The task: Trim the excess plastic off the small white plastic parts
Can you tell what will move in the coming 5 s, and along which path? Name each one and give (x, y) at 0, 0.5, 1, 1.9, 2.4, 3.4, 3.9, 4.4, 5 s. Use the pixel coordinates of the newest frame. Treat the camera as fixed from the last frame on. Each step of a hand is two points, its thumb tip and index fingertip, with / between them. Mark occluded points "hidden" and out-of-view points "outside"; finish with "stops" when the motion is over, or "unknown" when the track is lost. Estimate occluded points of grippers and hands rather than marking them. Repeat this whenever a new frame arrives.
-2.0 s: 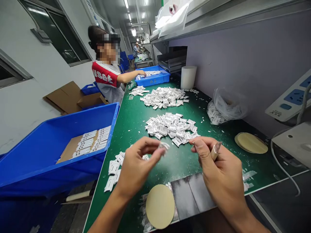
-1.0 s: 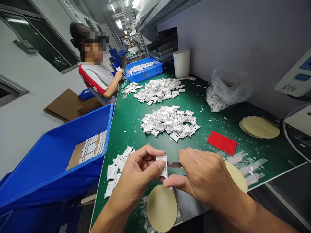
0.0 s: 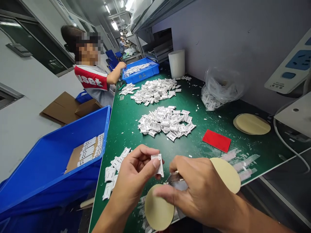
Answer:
trimming knife with cream handle: (175, 176) (178, 176) (171, 173) (176, 187) (183, 146) (173, 166) (171, 177) (172, 225) (172, 166)
small white plastic part: (157, 164) (158, 172) (159, 176) (134, 148) hidden hidden (143, 151) stops
small white plastic part: hidden hidden hidden hidden hidden (156, 158) (160, 161) (134, 144) (156, 165)
left hand: (160, 158)/(157, 155) (155, 161)/(156, 156) (161, 164)/(159, 164) (135, 141)/(133, 140) (151, 158)/(149, 160) (157, 162)/(159, 146) (165, 170)/(168, 159) (139, 142)/(139, 135) (159, 160)/(159, 155)
right hand: (160, 191)/(175, 183) (164, 184)/(173, 178) (157, 193)/(176, 173) (163, 206)/(182, 189) (181, 146)/(182, 144) (166, 160)/(156, 149) (175, 163)/(160, 157) (159, 208)/(159, 214) (159, 183)/(180, 169)

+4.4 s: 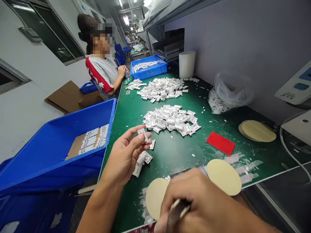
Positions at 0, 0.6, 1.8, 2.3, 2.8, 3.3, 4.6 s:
trimming knife with cream handle: (178, 212) (178, 161) (178, 159) (177, 161) (177, 164) (176, 173) (176, 163)
small white plastic part: (143, 135) (164, 157) (164, 159) (164, 158) (164, 158) (161, 153) (166, 166)
left hand: (148, 135)/(148, 128) (167, 153)/(167, 149) (168, 155)/(168, 151) (168, 153)/(168, 151) (168, 154)/(168, 151) (166, 149)/(165, 147) (168, 152)/(170, 153)
right hand: (166, 197)/(166, 201) (166, 174)/(185, 165) (166, 176)/(186, 164) (168, 169)/(186, 166) (167, 173)/(187, 169) (165, 185)/(184, 176) (166, 180)/(183, 167)

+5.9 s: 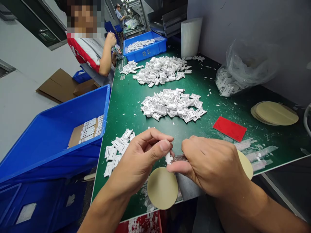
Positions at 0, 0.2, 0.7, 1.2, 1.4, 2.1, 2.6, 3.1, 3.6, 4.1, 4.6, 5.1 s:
trimming knife with cream handle: (180, 158) (181, 171) (266, 114) (229, 112) (221, 113) (191, 147) (267, 135) (198, 156) (182, 151) (183, 149) (185, 154) (190, 163)
small white plastic part: (169, 156) (158, 140) hidden hidden hidden hidden hidden hidden hidden hidden hidden hidden
small white plastic part: hidden hidden hidden (201, 111) (202, 108) (169, 138) (153, 123) (159, 136) (168, 149) (168, 148) (169, 146) (172, 142)
left hand: (169, 141)/(172, 141) (154, 128)/(156, 124) (154, 133)/(157, 130) (151, 128)/(151, 126) (161, 131)/(161, 120) (169, 141)/(185, 144) (149, 122)/(157, 116) (161, 131)/(160, 123) (172, 144)/(168, 138) (172, 142)/(169, 137) (172, 141)/(169, 136) (172, 139)/(169, 134)
right hand: (170, 169)/(189, 162) (174, 186)/(193, 173) (222, 114)/(224, 111) (211, 111)/(208, 114) (207, 116)/(208, 119) (185, 141)/(167, 131) (221, 121)/(215, 121) (177, 178)/(184, 156) (169, 164)/(189, 155) (168, 163)/(191, 154) (169, 163)/(195, 158) (180, 153)/(182, 162)

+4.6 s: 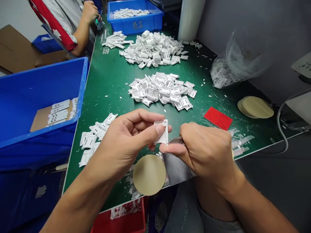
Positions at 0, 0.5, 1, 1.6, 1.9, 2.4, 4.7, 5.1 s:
trimming knife with cream handle: (178, 141) (183, 150) (180, 135) (171, 138) (171, 139) (172, 138) (185, 99) (193, 117)
small white plastic part: (162, 131) (166, 127) (163, 133) (160, 138) (161, 138) (162, 139) hidden hidden
small white plastic part: hidden hidden hidden hidden hidden hidden (149, 101) (166, 111)
left hand: (166, 126)/(163, 121) (167, 123)/(163, 118) (161, 119)/(158, 121) (164, 123)/(160, 127) stops
right hand: (161, 150)/(187, 145) (174, 140)/(175, 149) (164, 151)/(176, 136) (156, 154)/(182, 143) (159, 153)/(183, 145) (159, 149)/(183, 143) (170, 96)/(174, 116) (177, 114)/(180, 123)

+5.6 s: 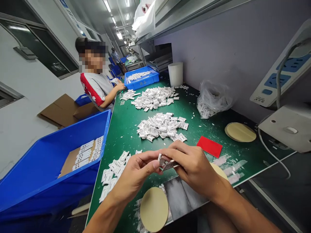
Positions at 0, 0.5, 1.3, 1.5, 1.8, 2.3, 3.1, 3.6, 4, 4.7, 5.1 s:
trimming knife with cream handle: (171, 165) (170, 201) (166, 166) (166, 167) (167, 164) (168, 164) (169, 175) (172, 173) (165, 170) (163, 168) (163, 171)
small white plastic part: (161, 161) (148, 150) (156, 164) (156, 165) (156, 164) (156, 164) (153, 159) (154, 165) (153, 170) stops
left hand: (161, 161)/(167, 152) (149, 147)/(149, 139) (157, 159)/(156, 155) (158, 160)/(157, 156) (159, 160)/(157, 156) (158, 160)/(157, 156) (156, 156)/(153, 152) (149, 156)/(155, 152) (154, 156)/(156, 156) stops
right hand: (172, 158)/(158, 155) (157, 199)/(155, 191) (157, 181)/(173, 170) (156, 181)/(175, 170) (155, 180)/(176, 169) (156, 178)/(178, 170) (153, 184)/(170, 176) (161, 170)/(168, 179) (153, 184)/(169, 169) (156, 173)/(173, 171) (155, 175)/(174, 173)

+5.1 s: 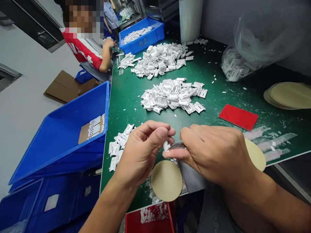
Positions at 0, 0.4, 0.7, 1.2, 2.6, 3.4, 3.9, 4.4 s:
trimming knife with cream handle: (178, 146) (188, 146) (222, 104) (203, 109) (189, 148) (188, 152) (220, 144) hidden
small white plastic part: hidden hidden hidden (196, 109) (168, 142) (161, 147) (140, 133) (137, 120)
left hand: (167, 127)/(169, 129) (133, 110)/(137, 109) (156, 129)/(159, 129) (152, 122)/(157, 118) (170, 151)/(171, 121) (151, 173)/(164, 112) (126, 126)/(140, 100) (130, 111)/(139, 107)
right hand: (168, 151)/(192, 149) (169, 160)/(191, 152) (206, 110)/(211, 107) (202, 112)/(210, 117) (183, 142)/(166, 139) (168, 149)/(163, 142) (207, 114)/(202, 117) unknown

